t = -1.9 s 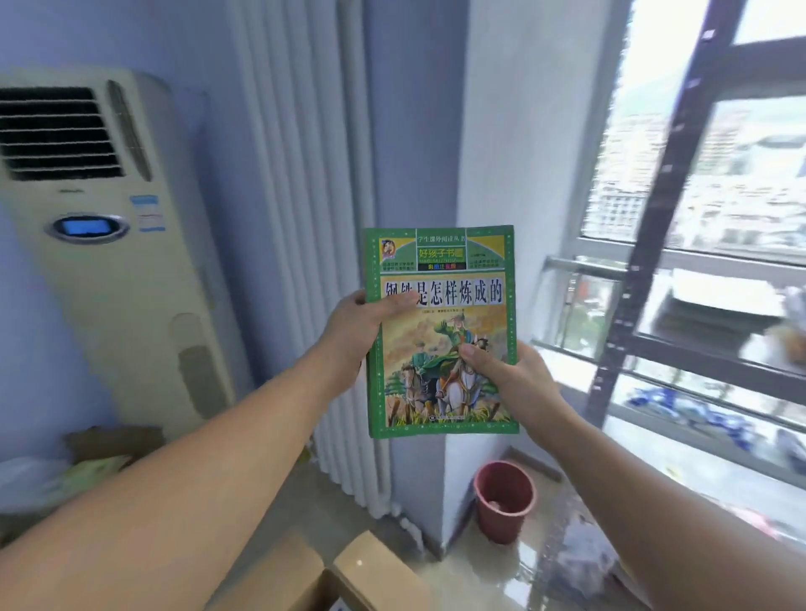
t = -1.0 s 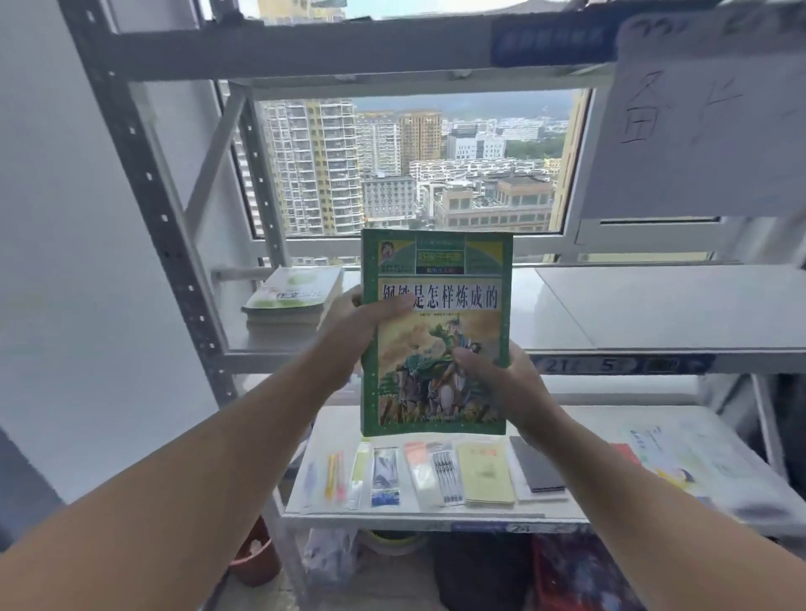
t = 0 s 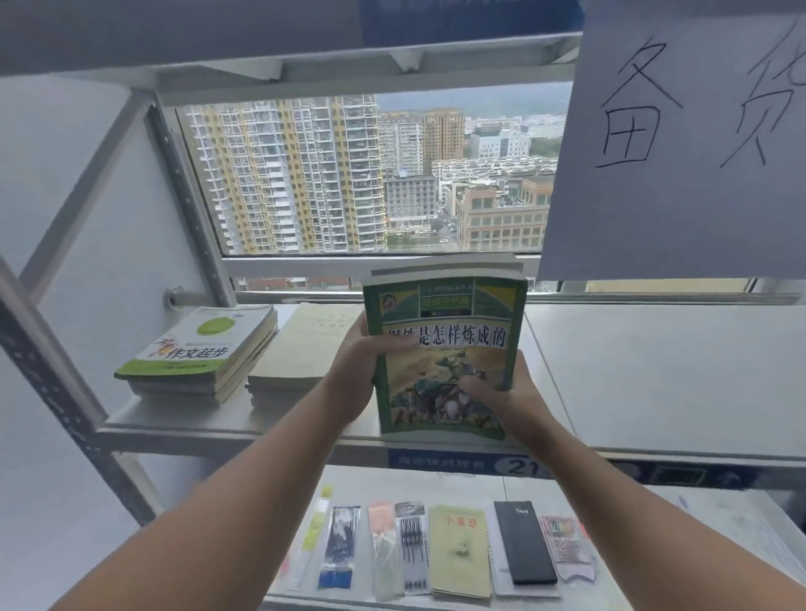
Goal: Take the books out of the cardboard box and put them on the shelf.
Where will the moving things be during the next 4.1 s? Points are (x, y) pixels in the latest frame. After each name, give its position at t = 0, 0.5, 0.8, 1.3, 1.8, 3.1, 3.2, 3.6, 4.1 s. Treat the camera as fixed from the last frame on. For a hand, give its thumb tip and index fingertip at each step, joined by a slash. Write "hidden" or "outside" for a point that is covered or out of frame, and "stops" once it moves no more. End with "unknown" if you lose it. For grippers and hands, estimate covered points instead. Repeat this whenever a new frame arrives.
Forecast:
book stack with green illustrated cover: (445, 353) (456, 337) (457, 357) (456, 357) (466, 330) stops
left hand: (416, 346)/(417, 318) (431, 343)/(423, 357) (425, 359)/(421, 368) (418, 354)/(397, 338) (284, 388)/(267, 342) unknown
right hand: (454, 382)/(474, 349) (459, 352)/(469, 353) (472, 348)/(474, 367) (482, 339)/(501, 353) (374, 364)/(395, 325) outside outside outside outside

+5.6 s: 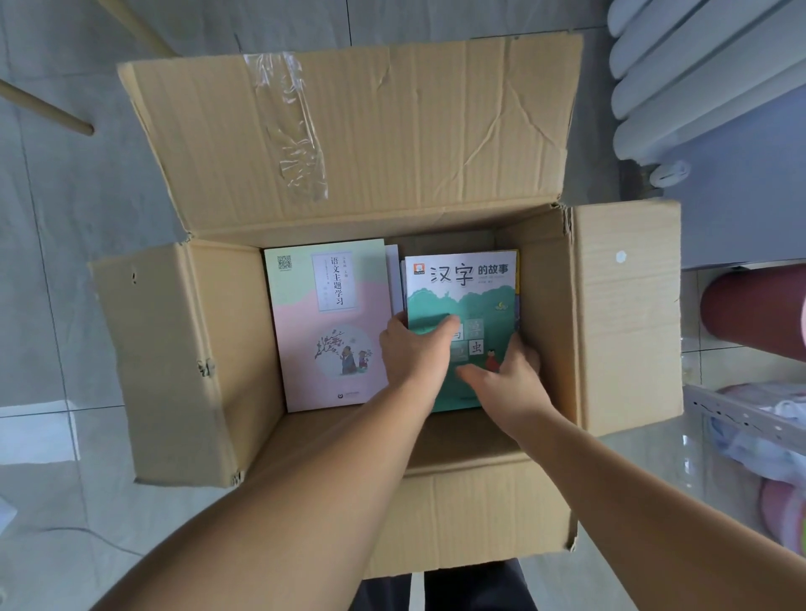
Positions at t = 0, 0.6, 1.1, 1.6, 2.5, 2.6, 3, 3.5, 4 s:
book stack with teal cover: (461, 328) (425, 345) (431, 340) hidden hidden hidden hidden hidden hidden
left hand: (451, 316)/(421, 318) (414, 331)/(418, 316) (404, 316)/(408, 285) unknown
right hand: (460, 373)/(484, 335) (440, 361)/(476, 345) (436, 384)/(439, 355) unknown

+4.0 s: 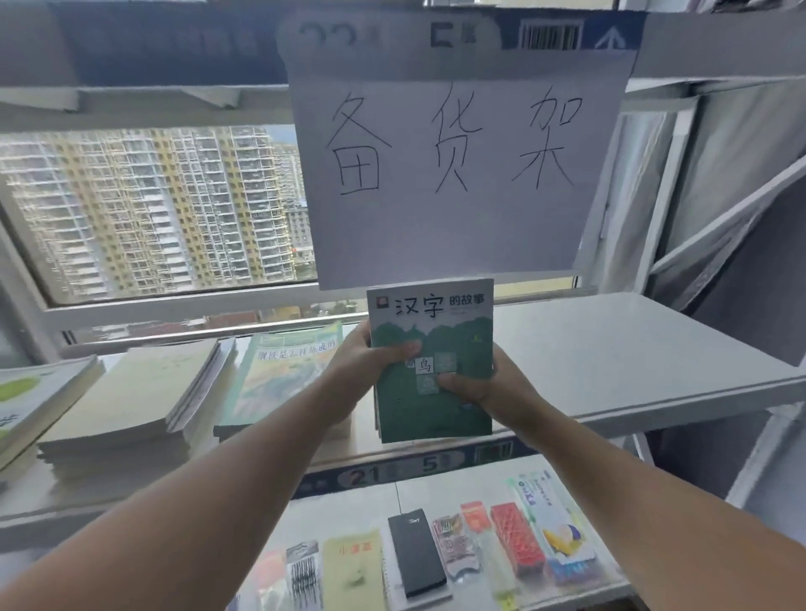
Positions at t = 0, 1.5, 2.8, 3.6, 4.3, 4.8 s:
left hand: (420, 347)/(412, 330) (408, 343)/(379, 339) unknown
right hand: (432, 375)/(447, 347) (448, 329)/(467, 330) unknown

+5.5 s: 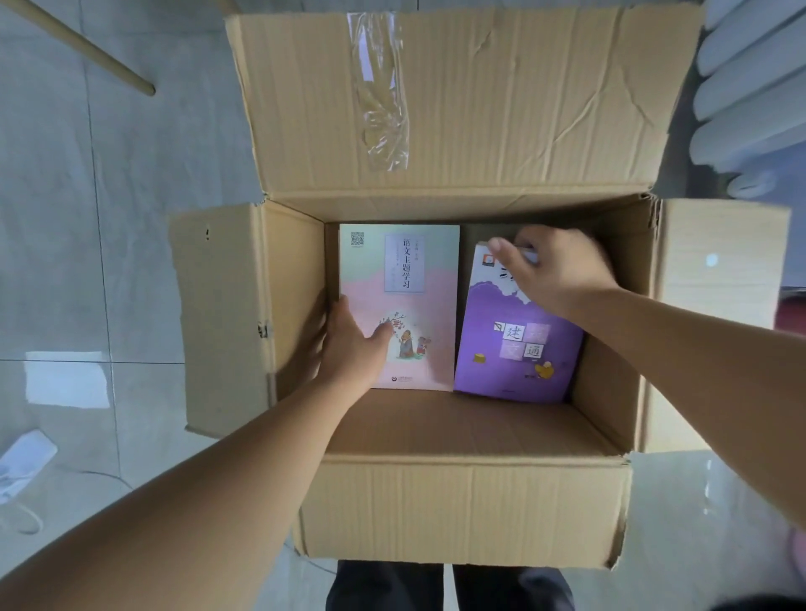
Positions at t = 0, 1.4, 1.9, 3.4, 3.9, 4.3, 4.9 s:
purple-covered book: (520, 328) (425, 326) (440, 339) hidden hidden hidden hidden
book stack with pastel pink cover: (399, 306) (362, 297) (310, 285) hidden hidden hidden hidden
left hand: (385, 319)/(340, 292) (399, 309)/(390, 305) (416, 319)/(389, 295) unknown
right hand: (492, 236)/(522, 265) (437, 312)/(454, 330) (441, 351)/(442, 346) unknown

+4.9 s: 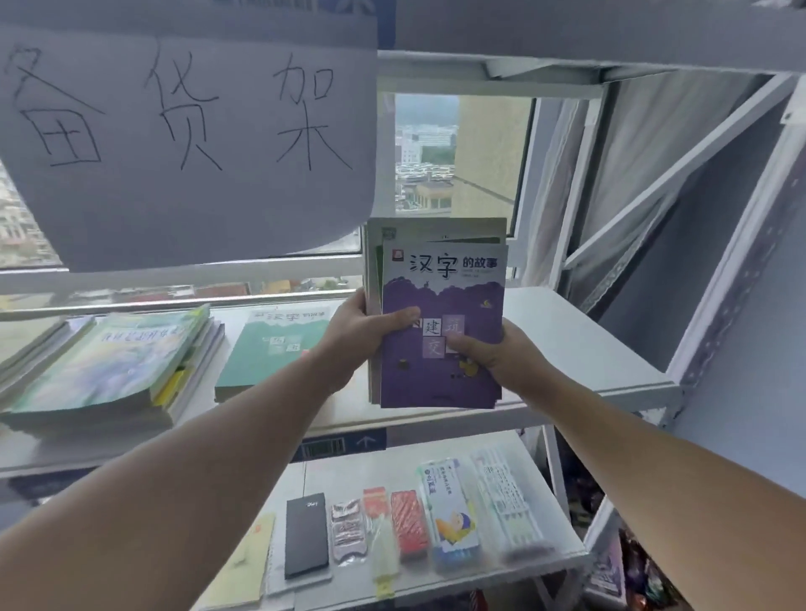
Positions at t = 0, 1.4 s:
purple-covered book: (441, 325) (420, 349)
book stack with pastel pink cover: (374, 296) (405, 397)
left hand: (418, 317)/(400, 301) (403, 341)/(380, 361)
right hand: (447, 337)/(447, 323) (431, 349)/(442, 364)

